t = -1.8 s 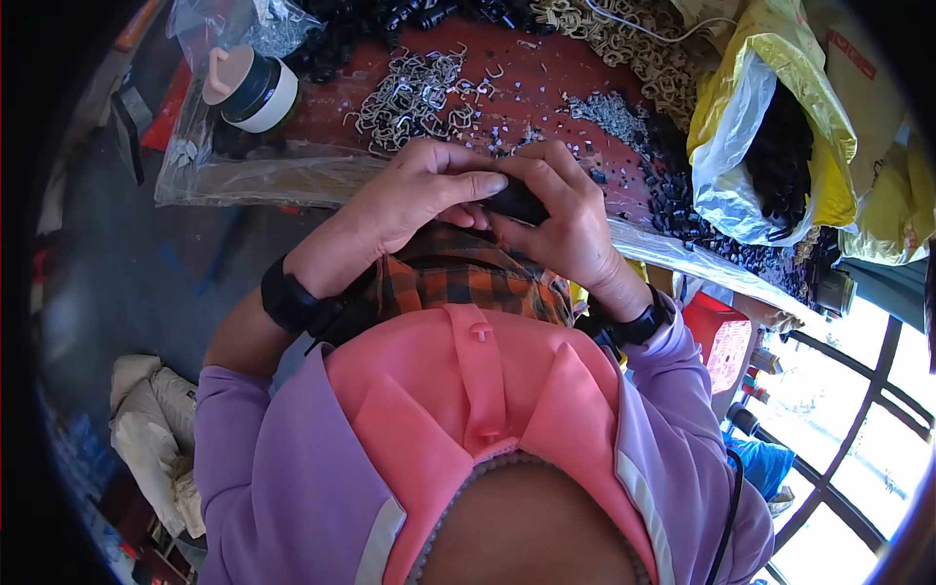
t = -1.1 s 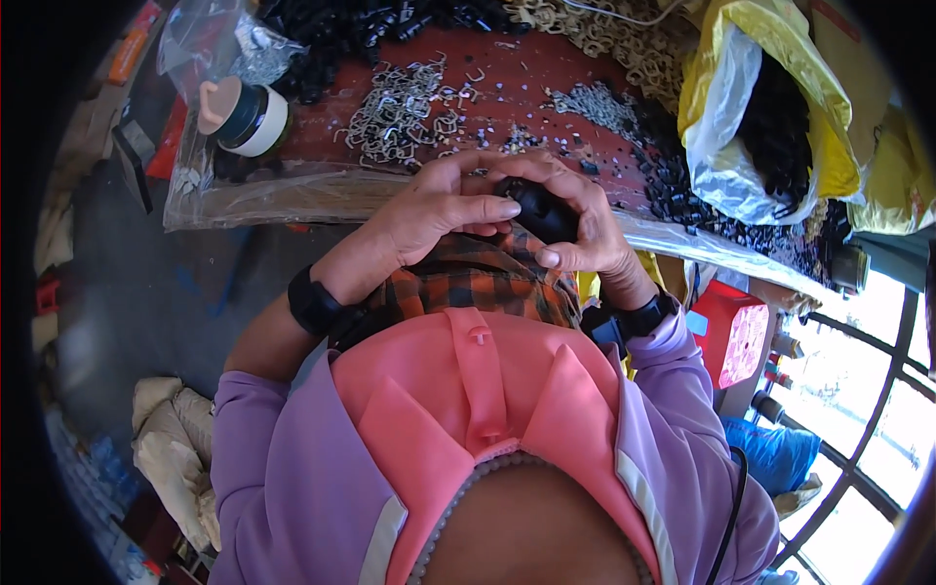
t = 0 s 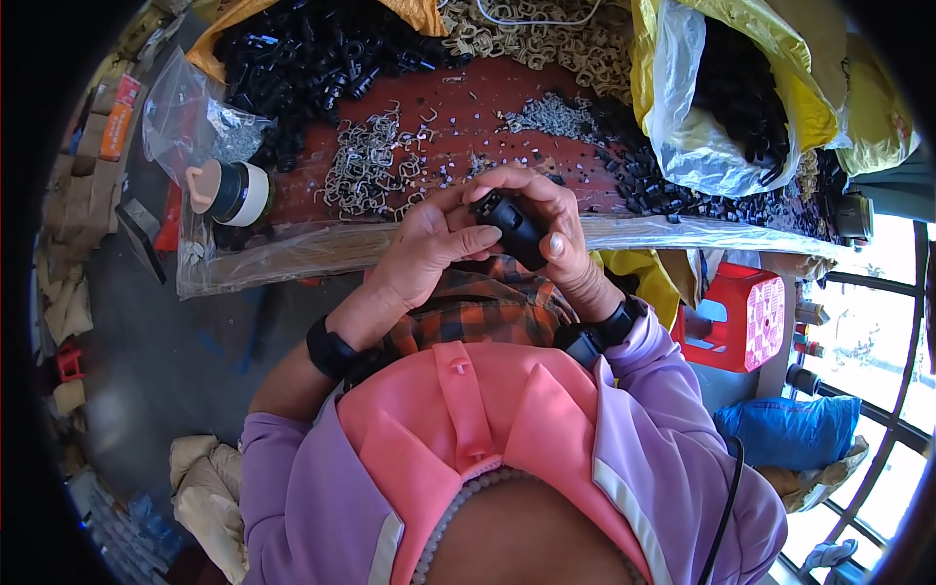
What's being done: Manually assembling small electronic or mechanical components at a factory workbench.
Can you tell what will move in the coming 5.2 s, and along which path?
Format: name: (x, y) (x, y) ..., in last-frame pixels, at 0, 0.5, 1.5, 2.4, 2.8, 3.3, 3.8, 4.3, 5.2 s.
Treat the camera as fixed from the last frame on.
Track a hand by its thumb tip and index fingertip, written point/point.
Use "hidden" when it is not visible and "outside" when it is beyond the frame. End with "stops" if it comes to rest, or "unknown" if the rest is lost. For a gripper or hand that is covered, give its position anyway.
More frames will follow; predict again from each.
black cylindrical plastic housing: (513, 228) (645, 262) hidden hidden hidden hidden hidden hidden hidden
small black plastic core with stem: hidden hidden (382, 151) (412, 182) (419, 182) (446, 190) (451, 197) (454, 222) (416, 189)
left hand: (493, 235)/(493, 189) (439, 182)/(432, 154) (376, 147)/(391, 137) (405, 192)/(431, 169) (406, 186)/(434, 172) (424, 191)/(444, 182) (439, 210)/(458, 206) (443, 217)/(461, 218) (400, 196)/(414, 194)
right hand: (559, 247)/(483, 183) (656, 241)/(642, 237) (541, 149)/(536, 137) (521, 142)/(531, 138) (520, 137)/(531, 134) (464, 194)/(463, 186) (458, 215)/(460, 210) (464, 223)/(464, 217) (589, 94)/(599, 83)

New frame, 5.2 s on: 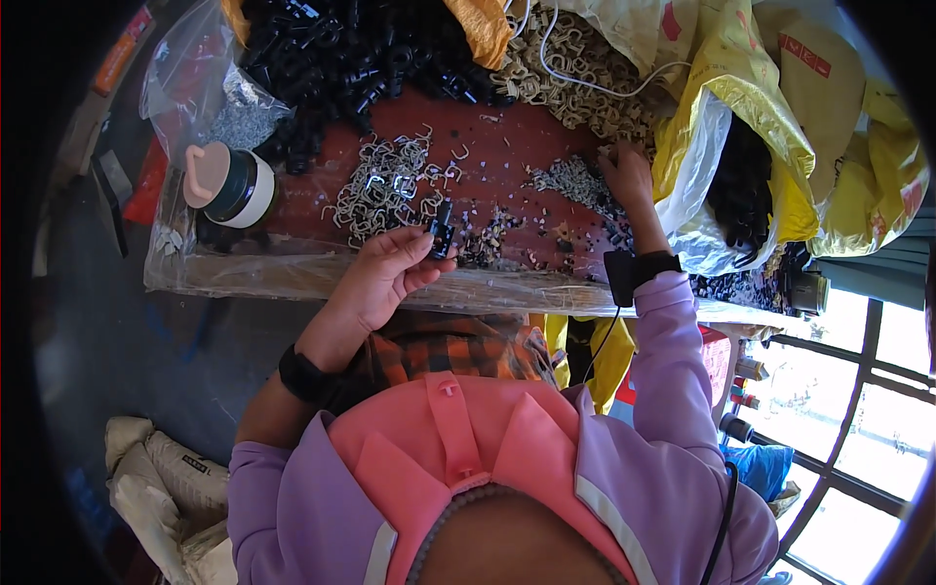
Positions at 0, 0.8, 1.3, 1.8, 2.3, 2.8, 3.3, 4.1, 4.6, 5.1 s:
small black plastic core with stem: (440, 234) (404, 218) (399, 223) (407, 223) (405, 223) (408, 224) (409, 226) (418, 224) (400, 215) (396, 217)
beige plastic clip: hidden (448, 260) (469, 200) stops
left hand: (423, 238)/(436, 237) (383, 228)/(401, 226) (382, 231)/(403, 232) (386, 228)/(407, 229) (385, 232)/(403, 231) (388, 233)/(405, 229) (391, 237)/(406, 229) (397, 234)/(410, 226) (382, 230)/(396, 221) (378, 231)/(392, 223)
right hand: (604, 159)/(615, 150) (479, 247)/(479, 243) (561, 217)/(566, 203) (626, 212)/(631, 208) (627, 206)/(630, 202) (608, 216)/(614, 204) (583, 221)/(582, 205) (452, 204)/(447, 180) (459, 214)/(451, 196) (443, 198)/(444, 191)

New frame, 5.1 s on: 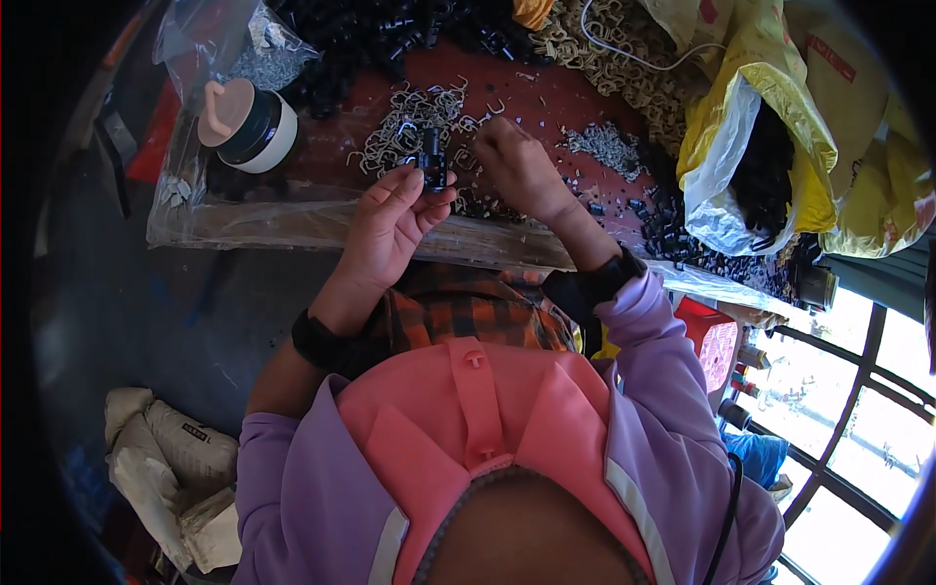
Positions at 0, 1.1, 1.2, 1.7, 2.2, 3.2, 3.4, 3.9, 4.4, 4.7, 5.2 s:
small black plastic core with stem: (431, 162) (451, 155) (456, 159) (464, 166) (483, 186) (468, 193) (467, 185) (466, 176) (474, 190) (481, 189) (494, 204)
U-shaped metal wire clip: hidden (482, 168) (492, 174) (482, 178) (490, 198) hidden hidden hidden hidden hidden hidden
beige plastic clip: hidden hidden hidden hidden hidden hidden hidden (560, 134) (518, 174) (490, 191) (496, 201)
left hand: (412, 176)/(427, 169) (432, 170)/(444, 157) (435, 173)/(449, 159) (441, 179)/(459, 171) (457, 195)/(477, 185) (456, 203)/(468, 195) (452, 197)/(466, 189) (454, 191)/(467, 180) (461, 201)/(470, 193) (465, 199)/(473, 191) (478, 206)/(485, 204)
right hand: (478, 149)/(479, 143) (490, 165)/(485, 165) (491, 166)/(482, 165) (494, 176)/(484, 175) (504, 193)/(511, 186) (537, 188)/(543, 176) (594, 103)/(602, 98) (574, 126)/(559, 123) (529, 170)/(511, 161) (509, 178)/(496, 175) (503, 196)/(499, 186)

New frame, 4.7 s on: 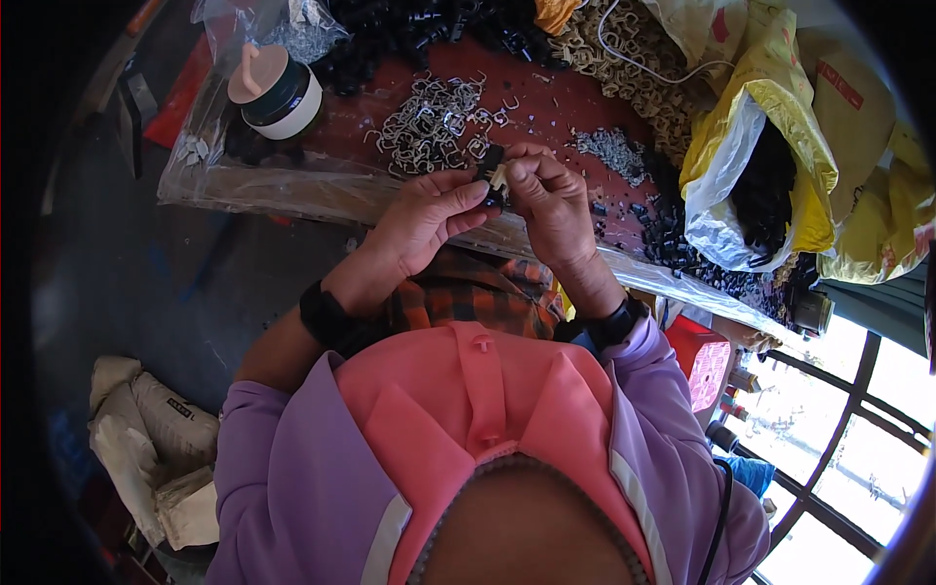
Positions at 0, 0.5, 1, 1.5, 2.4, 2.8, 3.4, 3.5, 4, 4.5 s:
small black plastic core with stem: (490, 175) (501, 191) (501, 183) (518, 190) (490, 191) (496, 191) (526, 193) (524, 197) (508, 198) (514, 193)
beige plastic clip: (499, 177) (503, 189) (498, 187) (513, 189) (484, 192) (489, 199) (512, 183) (508, 188) stops
black cylindrical plastic housing: hidden hidden hidden hidden hidden hidden (720, 214) (700, 211) (557, 210) (559, 193)
left hand: (474, 183)/(482, 177) (486, 191)/(493, 192) (490, 185)/(499, 186) (502, 193)/(512, 186) (477, 180)/(488, 194) (483, 192)/(488, 188) (510, 185)/(515, 177) (507, 190)/(511, 182) (497, 194)/(501, 182) (502, 188)/(504, 177)
right hand: (518, 166)/(506, 163) (511, 184)/(507, 175) (604, 210)/(607, 200) (540, 187)/(536, 179) (715, 195)/(720, 187) (714, 183)/(722, 172) (710, 210)/(723, 204) (690, 209)/(703, 196) (540, 227)/(552, 184) (542, 204)/(555, 167)

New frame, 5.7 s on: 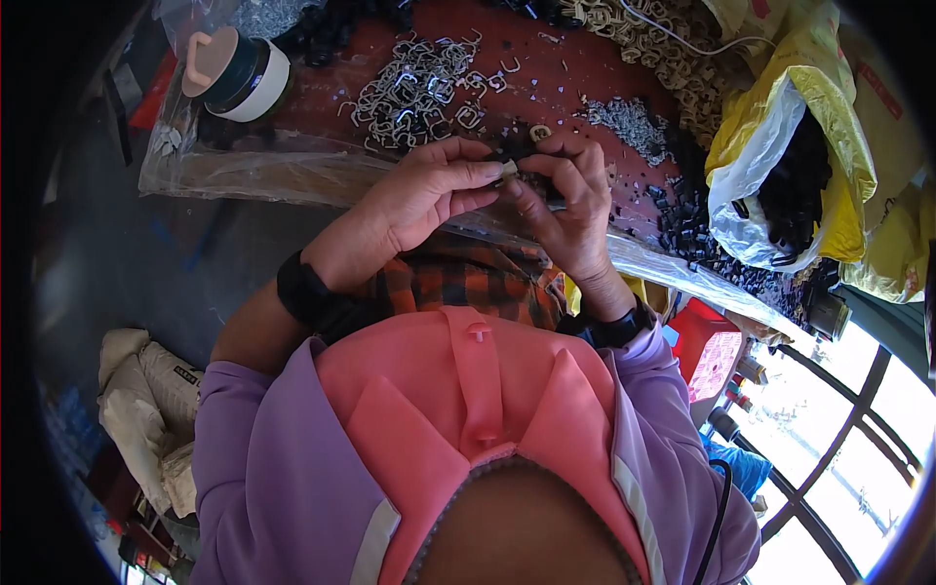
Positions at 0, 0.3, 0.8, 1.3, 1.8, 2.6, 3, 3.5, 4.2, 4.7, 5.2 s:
small black plastic core with stem: (505, 171) (512, 170) (511, 173) (508, 162) (505, 165) (492, 153) (493, 161) (492, 151) (486, 121) (495, 118) (494, 122)
beige plastic clip: (507, 170) (510, 182) (511, 171) (500, 160) (501, 175) (543, 132) hidden hidden hidden hidden hidden
black cylindrical plastic housing: (548, 186) (552, 178) (551, 160) (570, 167) (547, 175) (562, 172) (545, 175) hidden hidden hidden (588, 175)
left hand: (485, 164)/(494, 149) (490, 166)/(503, 154) (496, 164)/(509, 163) (487, 157)/(502, 157) (484, 157)/(503, 156) (468, 145)/(488, 150) (467, 155)/(487, 158) (463, 154)/(478, 149) (456, 131)/(485, 119) (459, 134)/(473, 112) (472, 140)/(477, 113)
right hand: (521, 184)/(531, 162) (518, 183)/(531, 170) (526, 162)/(535, 144) (554, 171)/(570, 151) (517, 176)/(528, 161) (542, 145)/(551, 129) (526, 171)/(530, 152) (505, 180)/(508, 166) (535, 138)/(533, 137) (516, 148)/(531, 129) (511, 151)/(516, 137)

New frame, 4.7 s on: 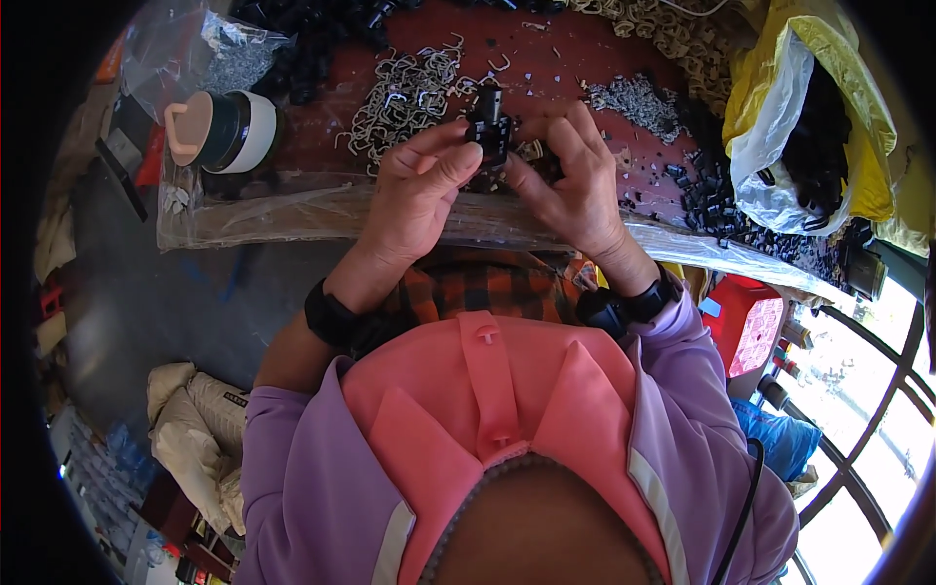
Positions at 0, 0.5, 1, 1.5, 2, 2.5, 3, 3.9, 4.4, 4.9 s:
small black plastic core with stem: (488, 129) (489, 132) (494, 133) (486, 145) (448, 125) (461, 138) (458, 154) (460, 134) (450, 134) (451, 141)
left hand: (455, 152)/(465, 126) (469, 155)/(471, 125) (480, 158)/(481, 124) (474, 171)/(481, 132) (467, 140)/(466, 112) (480, 141)/(476, 136) (490, 168)/(491, 164) (478, 141)/(484, 146) (473, 134)/(478, 136) (484, 148)/(481, 148)
right hand: (517, 156)/(527, 134) (513, 158)/(515, 143) (515, 150)/(516, 139) (510, 148)/(513, 142) (505, 135)/(504, 138) (497, 131)/(494, 137) (506, 161)/(504, 172) (502, 145)/(491, 150) (489, 152)/(495, 148) (495, 160)/(498, 152)

